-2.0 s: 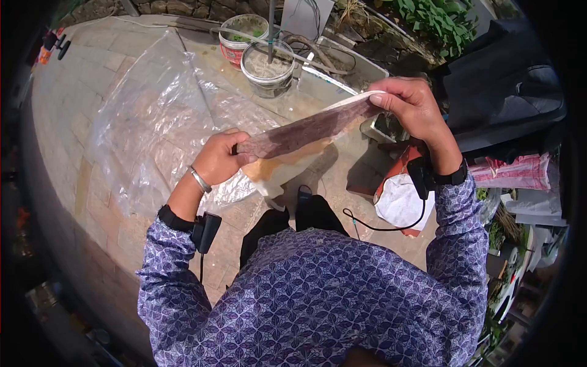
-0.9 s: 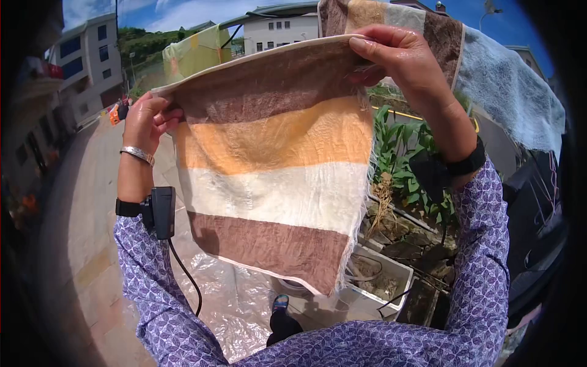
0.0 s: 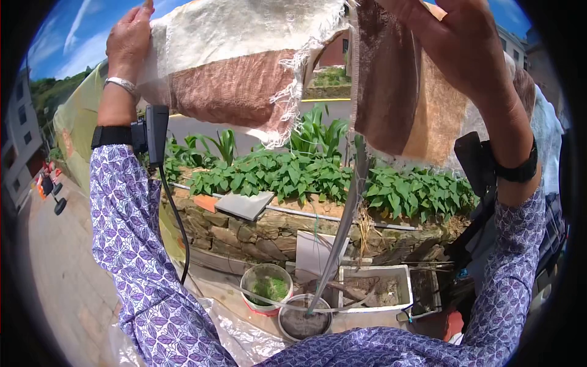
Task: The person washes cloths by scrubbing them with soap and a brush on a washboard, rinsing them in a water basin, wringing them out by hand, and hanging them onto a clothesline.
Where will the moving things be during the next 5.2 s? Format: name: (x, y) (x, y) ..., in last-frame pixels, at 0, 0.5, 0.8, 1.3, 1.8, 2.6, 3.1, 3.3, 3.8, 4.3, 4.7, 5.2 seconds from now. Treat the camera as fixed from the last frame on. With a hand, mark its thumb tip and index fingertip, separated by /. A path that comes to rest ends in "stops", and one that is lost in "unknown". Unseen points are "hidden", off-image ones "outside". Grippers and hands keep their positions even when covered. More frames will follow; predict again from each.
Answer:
brown, orange and cream striped towel: (240, 60) (420, 74) (420, 74) hidden hidden hidden hidden hidden hidden hidden hidden hidden
left hand: (156, 10)/(158, 16) (338, 236)/(329, 216) (436, 291)/(433, 291) (431, 349)/(429, 351) (472, 363)/(470, 363) unknown
right hand: outside (439, 297)/(438, 290) (446, 365)/(445, 363) unknown

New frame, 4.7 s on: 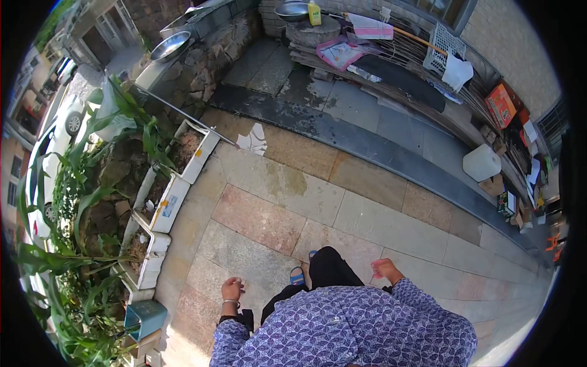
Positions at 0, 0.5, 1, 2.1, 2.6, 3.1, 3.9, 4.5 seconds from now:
orange and white patterned cloth: hidden (170, 51) (170, 51) (170, 51) (170, 56) (169, 48) (197, 9) outside
scrub brush: hidden hidden (192, 19) (192, 19) (192, 19) (189, 20) (196, 11) (222, 8)
left hand: (239, 280)/(240, 280) (242, 157)/(242, 162) (229, 60)/(230, 62) (182, 41)/(181, 44) (178, 54)/(176, 58) (162, 47)/(164, 48) (200, 9)/(200, 11) outside
right hand: (372, 266)/(371, 266) (357, 112)/(356, 114) (302, 46)/(302, 48) (254, 3)/(254, 5) outside (191, 15)/(192, 16) (197, 4)/(192, 6) (222, 3)/(219, 4)

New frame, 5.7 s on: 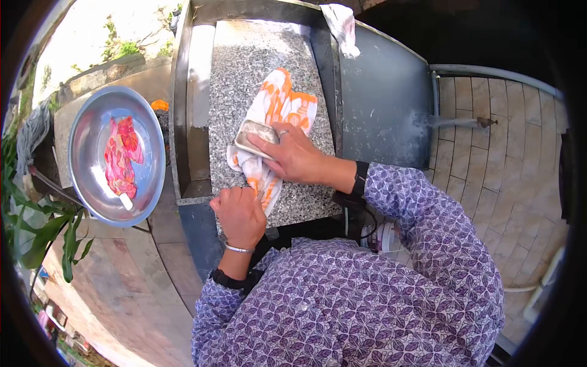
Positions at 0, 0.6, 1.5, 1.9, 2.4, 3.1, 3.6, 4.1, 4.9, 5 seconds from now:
orange and white patterned cloth: (273, 124) (269, 134) (274, 131) (276, 132) (274, 107) (340, 79) (291, 112) (273, 110) (263, 111) (261, 129)
scrub brush: (258, 139) (274, 66) (278, 60) (275, 56) (362, 106) (372, 105) (315, 100) (258, 132) (251, 148) (275, 72)
left hand: (257, 200)/(253, 198) (257, 198)/(254, 199) (254, 200)/(256, 195) (252, 203)/(253, 198) (305, 110)/(300, 96) (337, 27)/(331, 25) (261, 137)/(262, 131) (264, 154)/(258, 143) (249, 192)/(245, 183) (250, 192)/(247, 182)
right hand: (271, 137)/(255, 115) (277, 86)/(272, 64) (279, 86)/(273, 66) (281, 66)/(279, 48) (364, 114)/(372, 98) (376, 114)/(383, 103) (325, 120)/(327, 93) (274, 131)/(264, 107) (265, 137)/(247, 112) (278, 90)/(273, 68)

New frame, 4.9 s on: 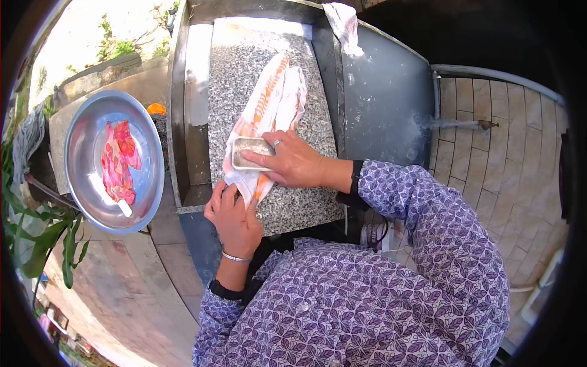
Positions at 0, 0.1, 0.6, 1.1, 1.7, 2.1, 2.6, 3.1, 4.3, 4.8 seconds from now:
orange and white patterned cloth: (266, 119) (264, 139) (269, 132) (264, 136) (266, 138) (263, 141) (267, 132) (341, 66) (260, 131) (255, 134)
scrub brush: (252, 154) (276, 73) (291, 56) (271, 74) (260, 105) (257, 119) (276, 59) (367, 95) (277, 52) (255, 51)
left hand: (252, 201)/(248, 191) (253, 201)/(249, 191) (247, 199)/(244, 188) (246, 199)/(241, 189) (249, 200)/(244, 193) (250, 198)/(245, 191) (250, 199)/(248, 189) (317, 50)/(331, 48) (227, 177)/(234, 164) (225, 174)/(236, 161)
right hand: (267, 143)/(248, 119) (279, 93)/(274, 70) (287, 74)/(285, 52) (276, 100)/(267, 76) (271, 113)/(259, 88) (270, 119)/(255, 96) (276, 81)/(268, 60) (364, 101)/(375, 80) (277, 70)/(272, 52) (257, 69)/(256, 51)

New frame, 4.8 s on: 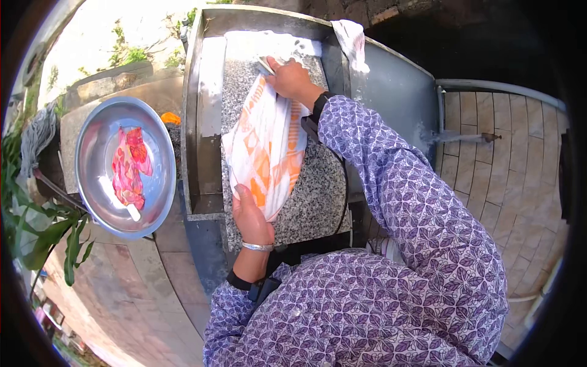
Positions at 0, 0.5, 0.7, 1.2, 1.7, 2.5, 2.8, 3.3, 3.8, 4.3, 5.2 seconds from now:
orange and white patterned cloth: (267, 147) (262, 151) (264, 149) (266, 143) (369, 52) (292, 146) (287, 155) (287, 149) (287, 150) (287, 155) (347, 82)
scrub brush: (267, 67) (254, 116) (269, 80) (275, 64) (382, 112) (291, 75) (276, 105) (267, 69) (269, 70) (270, 89) (402, 117)
left hand: (237, 184)/(247, 173) (236, 185)/(246, 173) (242, 186)/(252, 175) (243, 183)/(253, 174) (377, 64)/(369, 67) (302, 213)/(303, 198) (297, 221)/(302, 209) (299, 219)/(302, 208) (301, 223)/(301, 213) (303, 222)/(303, 212) (321, 114)/(330, 104)
right hand: (269, 85)/(268, 66) (264, 136)/(250, 114) (271, 99)/(266, 78) (278, 78)/(277, 58) (377, 117)/(390, 102) (295, 92)/(293, 74) (284, 117)/(276, 96) (272, 87)/(269, 67) (273, 89)/(267, 69) (277, 112)/(267, 89) (394, 120)/(407, 108)

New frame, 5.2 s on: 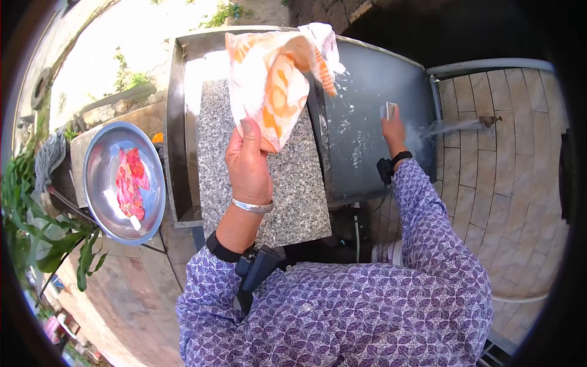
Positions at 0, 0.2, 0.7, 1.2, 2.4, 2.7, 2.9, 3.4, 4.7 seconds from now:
orange and white patterned cloth: (273, 84) (264, 126) (239, 162) (229, 179) (261, 125) (250, 161) (246, 161) (250, 166) (253, 149)
scrub brush: (389, 112) (355, 106) (259, 95) (226, 155) (332, 111) (249, 124) (242, 105) (230, 154) (242, 164)
left hand: (247, 119)/(264, 108) (229, 163)/(238, 155) (211, 200)/(219, 188) (207, 218)/(217, 208) (266, 180)/(271, 171) (257, 214)/(263, 208) (253, 218)/(259, 210) (257, 222)/(261, 215) (260, 222)/(264, 214)
right hand: (380, 117)/(393, 102) (354, 117)/(361, 101) (260, 120)/(254, 101) (240, 168)/(223, 150) (335, 125)/(338, 104) (261, 135)/(247, 118) (250, 124)/(238, 106) (242, 165)/(222, 150) (252, 161)/(231, 147)

